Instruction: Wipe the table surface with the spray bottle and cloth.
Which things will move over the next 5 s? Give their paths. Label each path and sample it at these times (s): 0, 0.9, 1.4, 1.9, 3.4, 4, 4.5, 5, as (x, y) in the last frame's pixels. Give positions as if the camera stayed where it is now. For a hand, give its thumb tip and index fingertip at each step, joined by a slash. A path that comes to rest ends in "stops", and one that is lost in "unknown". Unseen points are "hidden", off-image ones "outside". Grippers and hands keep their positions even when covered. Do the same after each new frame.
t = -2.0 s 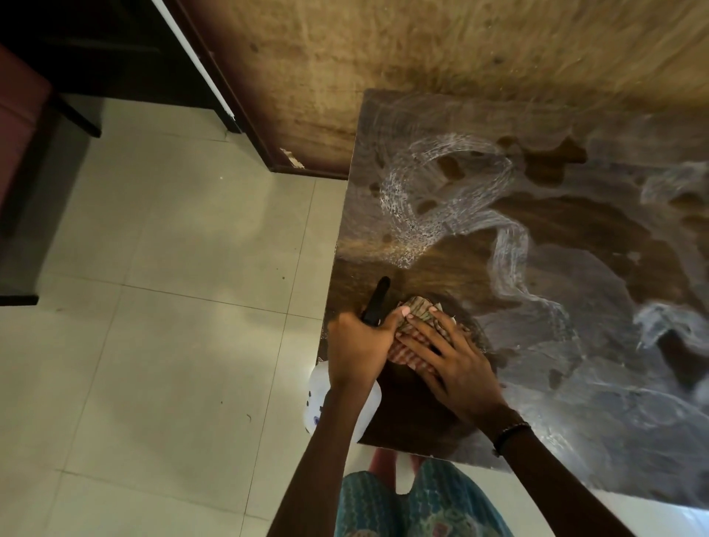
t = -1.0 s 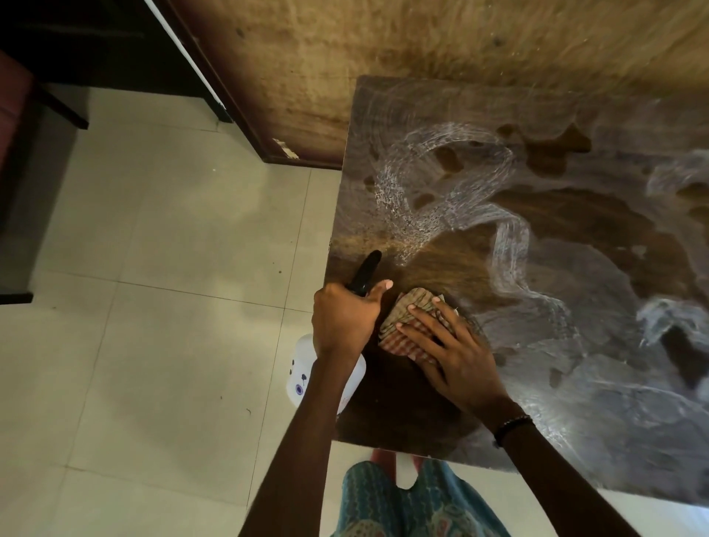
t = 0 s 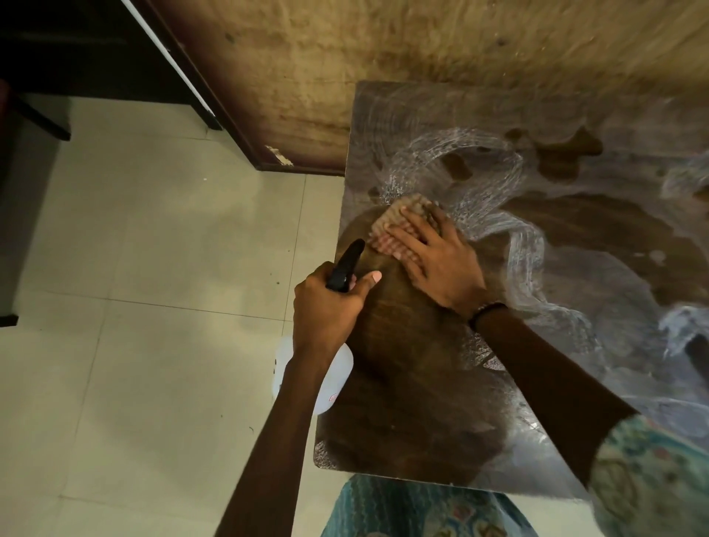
white spray bottle with black nozzle: (319, 348) (365, 289) (357, 276) (344, 253) (391, 236) (487, 216) (473, 213) (477, 213)
red and beige checked cloth: (403, 227) (445, 238) (451, 167) (414, 194) (507, 180) (579, 166) (514, 99) (579, 124)
left hand: (376, 268)/(354, 276) (416, 207)/(388, 216) (410, 194)/(379, 207) (399, 168)/(370, 177) (462, 173)/(435, 187) (562, 154)/(518, 172) (540, 137)/(487, 153) (555, 136)/(486, 160)
right hand: (401, 255)/(393, 227) (447, 264)/(436, 235) (452, 187)/(442, 161) (425, 218)/(403, 201) (512, 206)/(495, 181) (587, 190)/(565, 165) (515, 111)/(504, 87) (585, 144)/(566, 122)

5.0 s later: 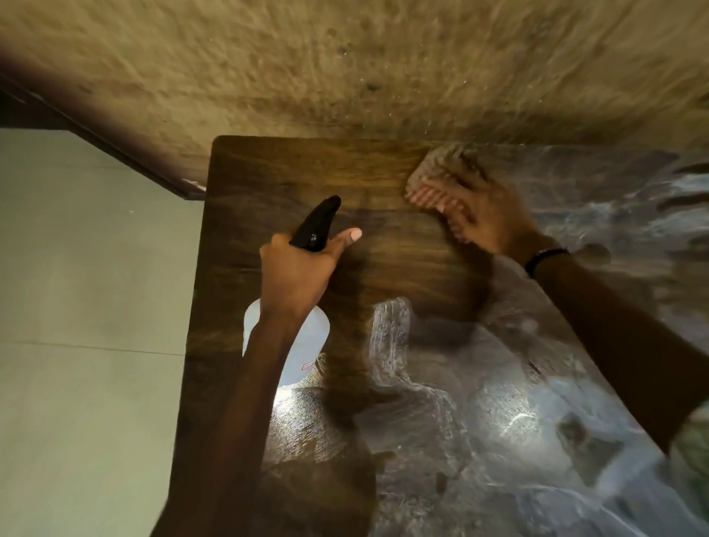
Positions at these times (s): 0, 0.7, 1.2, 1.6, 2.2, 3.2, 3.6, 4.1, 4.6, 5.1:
white spray bottle with black nozzle: (292, 310) (342, 422) (339, 464) (343, 467) (321, 482) outside outside outside outside outside
red and beige checked cloth: (442, 182) (472, 210) (472, 210) (471, 210) (407, 344) (462, 310) (462, 310) (466, 312) (374, 421) (394, 365)
left hand: (358, 230)/(323, 236) (437, 367)/(399, 377) (412, 382)/(377, 389) (424, 394)/(391, 394) (395, 396)/(374, 401) (443, 507)/(401, 479) (440, 524)/(397, 467) (403, 498)/(368, 488) (382, 508)/(357, 505) (396, 530)/(372, 515)
right hand: (447, 205)/(432, 176) (475, 236)/(460, 207) (477, 237)/(461, 208) (473, 238)/(460, 207) (422, 379)/(395, 355) (461, 339)/(451, 305) (462, 338)/(452, 304) (463, 340)/(454, 306) (387, 461)/(358, 438) (394, 398)/(376, 365)

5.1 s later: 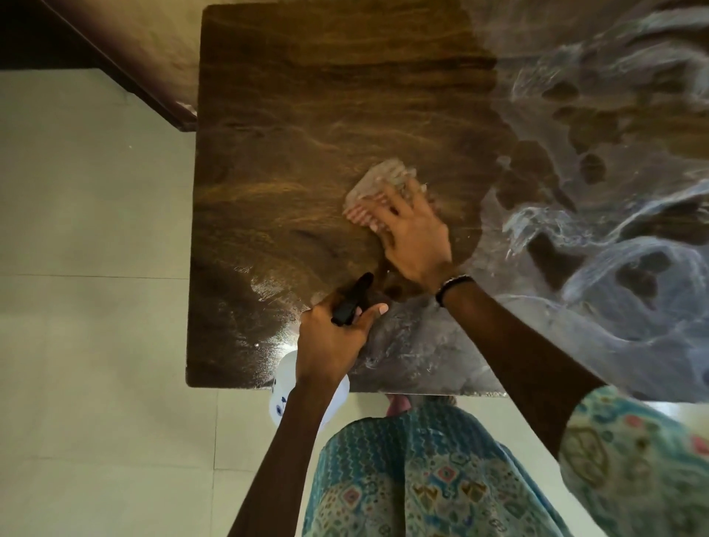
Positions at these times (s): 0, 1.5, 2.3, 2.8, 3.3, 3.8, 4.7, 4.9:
white spray bottle with black nozzle: (319, 367) (364, 445) (378, 449) (379, 461) (394, 453) (353, 460) (381, 509) (377, 504)
red and beige checked cloth: (380, 195) (442, 224) (440, 222) (441, 222) (440, 223) (379, 316) (403, 318) (404, 318)
left hand: (383, 304)/(364, 304) (422, 384)/(396, 386) (414, 382)/(394, 382) (435, 402)/(418, 399) (453, 382)/(428, 385) (389, 386)/(373, 390) (417, 425)/(401, 454) (415, 424)/(393, 441)
right hand: (382, 225)/(364, 198) (444, 249)/(429, 220) (442, 250)/(429, 222) (442, 250)/(429, 220) (441, 249)/(429, 221) (393, 352)/(368, 332) (415, 345)/(391, 323) (415, 347)/(392, 322)

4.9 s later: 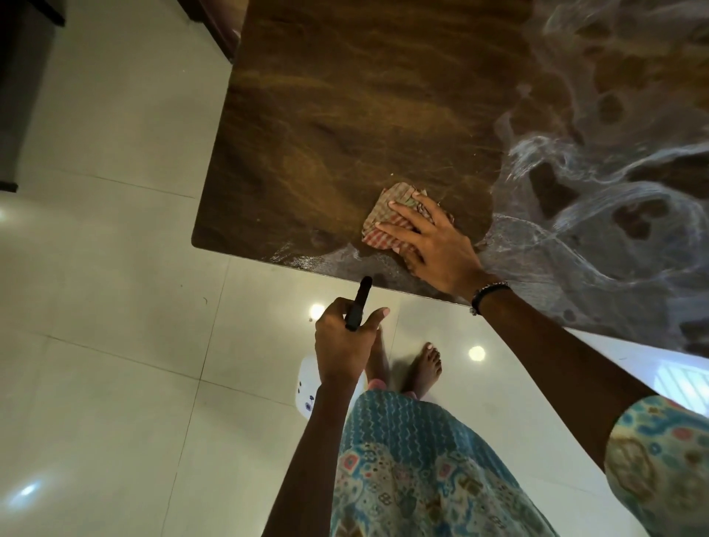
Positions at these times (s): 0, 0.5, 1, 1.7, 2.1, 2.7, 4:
white spray bottle with black nozzle: (337, 367) (309, 363) (311, 358) (301, 354) (280, 349) (341, 359) (461, 378)
red and beige checked cloth: (398, 218) (397, 218) (397, 217) (340, 231) (395, 253) (415, 253) (466, 211)
left hand: (387, 307)/(363, 319) (360, 308)/(336, 311) (358, 307)/(337, 315) (333, 300)/(324, 299) (319, 295)/(312, 301) (391, 331)/(379, 324) (507, 312)/(479, 331)
right hand: (402, 248)/(385, 220) (401, 250)/(385, 220) (401, 247)/(384, 219) (344, 262)/(325, 237) (402, 279)/(383, 255) (427, 278)/(402, 260) (479, 234)/(452, 215)

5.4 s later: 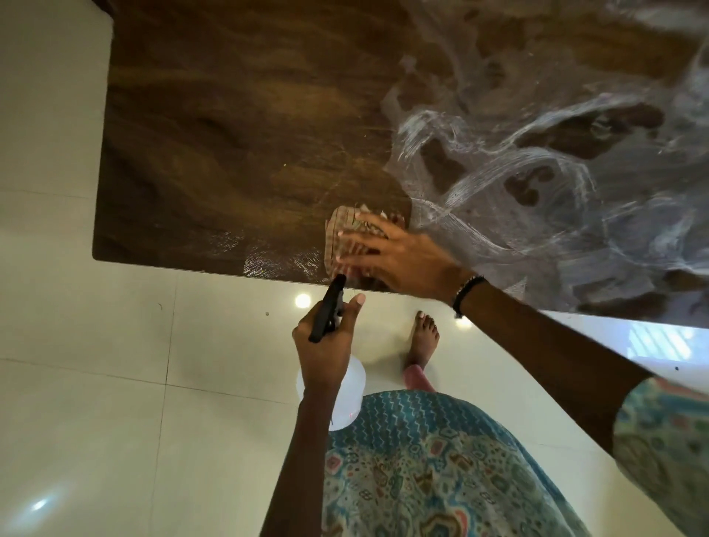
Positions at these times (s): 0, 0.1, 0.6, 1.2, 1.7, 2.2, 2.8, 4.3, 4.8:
white spray bottle with black nozzle: (330, 368) (326, 367) (337, 352) (392, 307) (403, 302) (405, 301) (375, 278) (379, 194) (387, 193)
red and beige checked cloth: (357, 241) (370, 265) (401, 267) (476, 278) (498, 274) (497, 273) (497, 271) (450, 188) (485, 171)
left hand: (360, 298)/(352, 310) (362, 299)/(353, 306) (381, 285)/(371, 287) (453, 255)/(432, 259) (461, 250)/(431, 253) (467, 238)/(437, 256) (448, 212)/(400, 221) (417, 161)/(413, 152) (459, 157)/(428, 162)
right hand: (373, 263)/(344, 254) (385, 290)/(362, 285) (415, 297)/(386, 283) (483, 304)/(459, 288) (504, 299)/(482, 280) (504, 298)/(481, 281) (506, 295)/(480, 276) (458, 214)/(438, 197) (491, 197)/(480, 172)

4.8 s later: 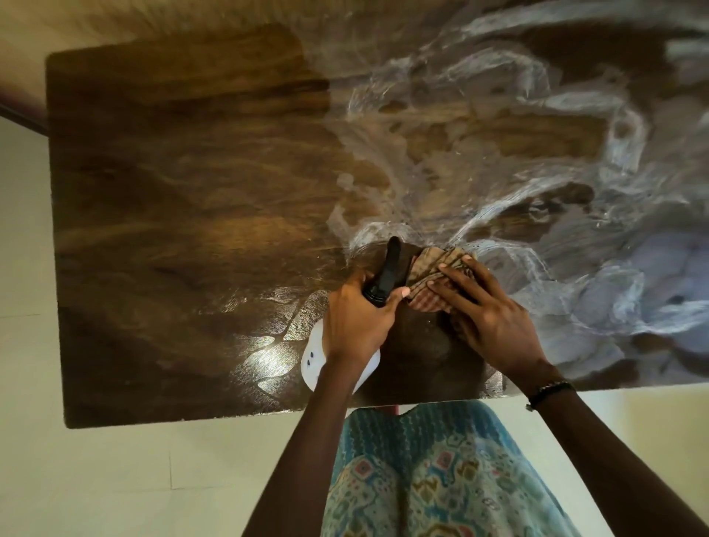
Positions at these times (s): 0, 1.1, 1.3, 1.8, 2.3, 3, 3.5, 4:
white spray bottle with black nozzle: (348, 331) (330, 316) (321, 312) (338, 284) (362, 241) (356, 229) (312, 192) (289, 161)
red and beige checked cloth: (439, 279) (359, 226) (419, 238) (393, 225) (441, 179) (437, 113) (401, 148) (347, 124)
left hand: (409, 285)/(381, 290) (371, 253)/(356, 258) (365, 249)/(355, 258) (382, 226)/(372, 221) (410, 176)/(388, 182) (394, 162)/(380, 175) (349, 126)/(340, 137) (334, 107)/(326, 110)
right hand: (449, 307)/(435, 279) (369, 266)/(350, 244) (435, 262)/(411, 246) (405, 255)/(379, 240) (457, 205)/(430, 187) (436, 142)/(429, 104) (412, 173)/(389, 155) (357, 149)/(339, 138)

